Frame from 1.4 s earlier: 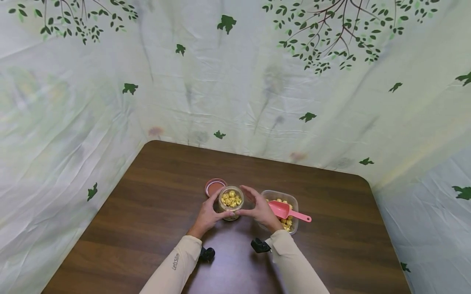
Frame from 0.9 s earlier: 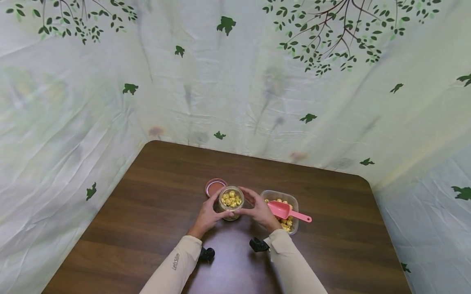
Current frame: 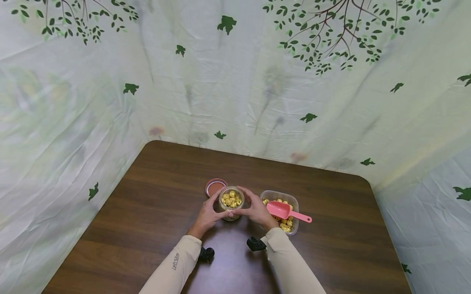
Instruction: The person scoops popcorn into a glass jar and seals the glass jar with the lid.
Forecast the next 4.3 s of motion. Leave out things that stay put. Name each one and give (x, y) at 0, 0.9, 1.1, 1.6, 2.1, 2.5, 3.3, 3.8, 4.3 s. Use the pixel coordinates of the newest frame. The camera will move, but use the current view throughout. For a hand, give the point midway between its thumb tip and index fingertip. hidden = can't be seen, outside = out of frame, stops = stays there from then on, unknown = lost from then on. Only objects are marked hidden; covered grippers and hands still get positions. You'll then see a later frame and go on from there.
left hand: (222, 200) (210, 194) (201, 188) stops

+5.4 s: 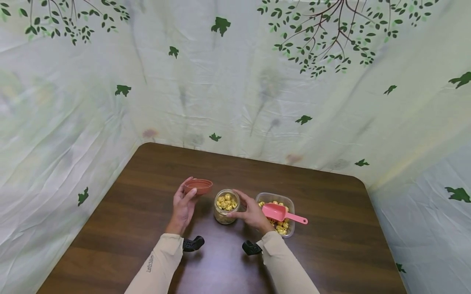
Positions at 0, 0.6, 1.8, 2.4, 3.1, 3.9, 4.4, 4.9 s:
round reddish-pink jar lid: (199, 186) (200, 185) (213, 182) (220, 184) (224, 192) (227, 199) (231, 211) (228, 203)
left hand: (188, 183) (190, 179) (206, 178) (215, 182) (224, 190) (226, 195) (230, 208) (227, 202)
right hand: (223, 202) (223, 202) (223, 201) (223, 201) (223, 200) (224, 204) (227, 212) (224, 206)

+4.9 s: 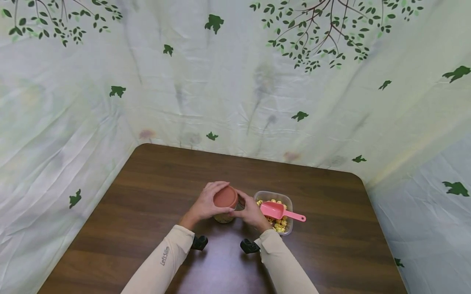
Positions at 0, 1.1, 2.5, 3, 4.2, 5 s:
left hand: (225, 197) (228, 195) (227, 196) (224, 195) (215, 203) (218, 202)

